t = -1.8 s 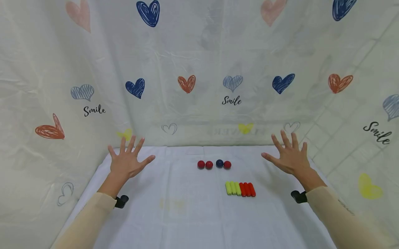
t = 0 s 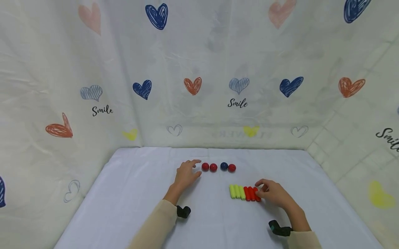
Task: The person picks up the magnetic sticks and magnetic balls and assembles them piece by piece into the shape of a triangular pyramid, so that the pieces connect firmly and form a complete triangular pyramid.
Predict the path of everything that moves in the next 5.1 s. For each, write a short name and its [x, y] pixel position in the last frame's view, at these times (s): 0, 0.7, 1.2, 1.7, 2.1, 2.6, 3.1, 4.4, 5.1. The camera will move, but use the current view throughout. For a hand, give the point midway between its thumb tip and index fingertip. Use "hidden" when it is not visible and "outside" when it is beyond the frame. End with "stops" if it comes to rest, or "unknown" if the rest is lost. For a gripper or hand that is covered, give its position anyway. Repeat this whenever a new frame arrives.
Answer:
red magnetic ball: [205, 167] [205, 167] [203, 167] [205, 173] [205, 174] [204, 176] [204, 178] [205, 182] [200, 180]
red magnetic stick: [257, 194] [259, 188] [260, 186] [254, 182] [246, 180] [228, 179] [218, 181] [215, 182] [211, 180]
left hand: [206, 167] [212, 167] [210, 168] [211, 173] [211, 175] [210, 177] [211, 178] [213, 182] [209, 181]
right hand: [261, 191] [266, 190] [266, 188] [260, 184] [251, 181] [233, 181] [223, 183] [222, 184] [231, 176]

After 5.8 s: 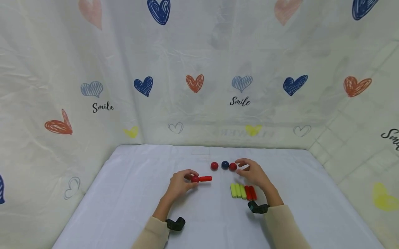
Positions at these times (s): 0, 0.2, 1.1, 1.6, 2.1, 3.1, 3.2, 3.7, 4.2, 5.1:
red magnetic ball: [195, 179] [195, 180] [193, 182] [193, 182] [193, 182] [192, 182] [192, 183] [192, 186] [191, 196] [191, 195]
red magnetic ball: [233, 167] [233, 167] [234, 166] [233, 166] [220, 173] [213, 179] [213, 179] [212, 180] [205, 179] [201, 176]
red magnetic stick: [205, 178] [205, 179] [204, 182] [203, 182] [203, 181] [203, 181] [203, 181] [202, 184] [200, 186] [196, 185]
right hand: [242, 167] [240, 166] [239, 167] [237, 168] [224, 175] [218, 181] [217, 181] [216, 181] [213, 180] [239, 169]

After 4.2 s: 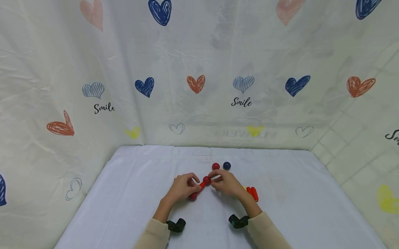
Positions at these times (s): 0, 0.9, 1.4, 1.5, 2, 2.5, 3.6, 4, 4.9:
red magnetic ball: [206, 181] [202, 177] [199, 178] [200, 178] [199, 178] stops
red magnetic stick: [255, 194] [255, 194] [255, 194] [255, 194] [255, 194] [256, 192] [251, 181] [239, 181] [212, 181]
left hand: [205, 187] [203, 181] [204, 180] [205, 180] [205, 179] stops
right hand: [215, 181] [240, 170] [255, 184] [256, 188] [258, 191] [259, 190] [255, 181] [244, 181] [216, 182]

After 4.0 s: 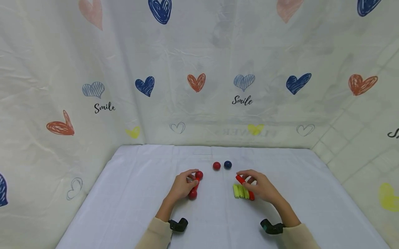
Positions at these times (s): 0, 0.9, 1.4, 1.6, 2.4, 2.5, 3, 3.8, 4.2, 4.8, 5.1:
red magnetic ball: [193, 195] [192, 195] [193, 196] [193, 197] [194, 198] [194, 199] [197, 200] [203, 205] [204, 202] [204, 199] [204, 198]
red magnetic ball: [199, 175] [199, 175] [200, 176] [201, 177] [202, 178] [202, 178] [201, 178] [199, 182] [195, 180] stops
red magnetic stick: [196, 185] [196, 186] [197, 187] [197, 187] [198, 188] [198, 189] [199, 189] [201, 193] [200, 191] stops
red magnetic stick: [241, 180] [214, 180] [209, 182] [208, 183] [208, 184] [208, 184] [208, 185] [208, 186] [206, 183] [202, 180] [202, 180]
right hand: [245, 180] [218, 181] [213, 182] [213, 183] [213, 186] [212, 186] [213, 186] [214, 184] [222, 176] [231, 167] [233, 163]

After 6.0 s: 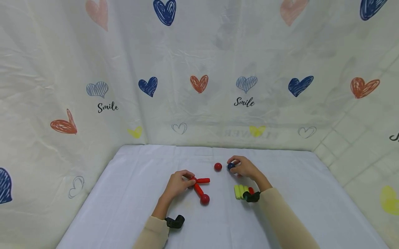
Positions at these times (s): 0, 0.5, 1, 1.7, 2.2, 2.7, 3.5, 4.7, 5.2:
blue magnetic ball: [231, 167] [229, 168] [222, 173] [214, 179] stops
red magnetic stick: [251, 190] [251, 190] [251, 190] [251, 190] [251, 190] [251, 190] [251, 190] [256, 187] [237, 179]
right hand: [235, 168] [234, 169] [226, 175] [218, 181] [217, 181] [219, 181] [254, 186] [258, 185] [240, 177]

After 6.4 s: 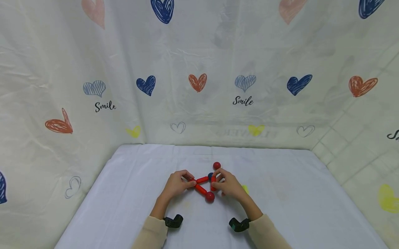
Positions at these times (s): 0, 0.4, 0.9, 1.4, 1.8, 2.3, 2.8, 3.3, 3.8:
right hand: [217, 181] [217, 182] [217, 184] [217, 185] [219, 182] [237, 173] [250, 186] stops

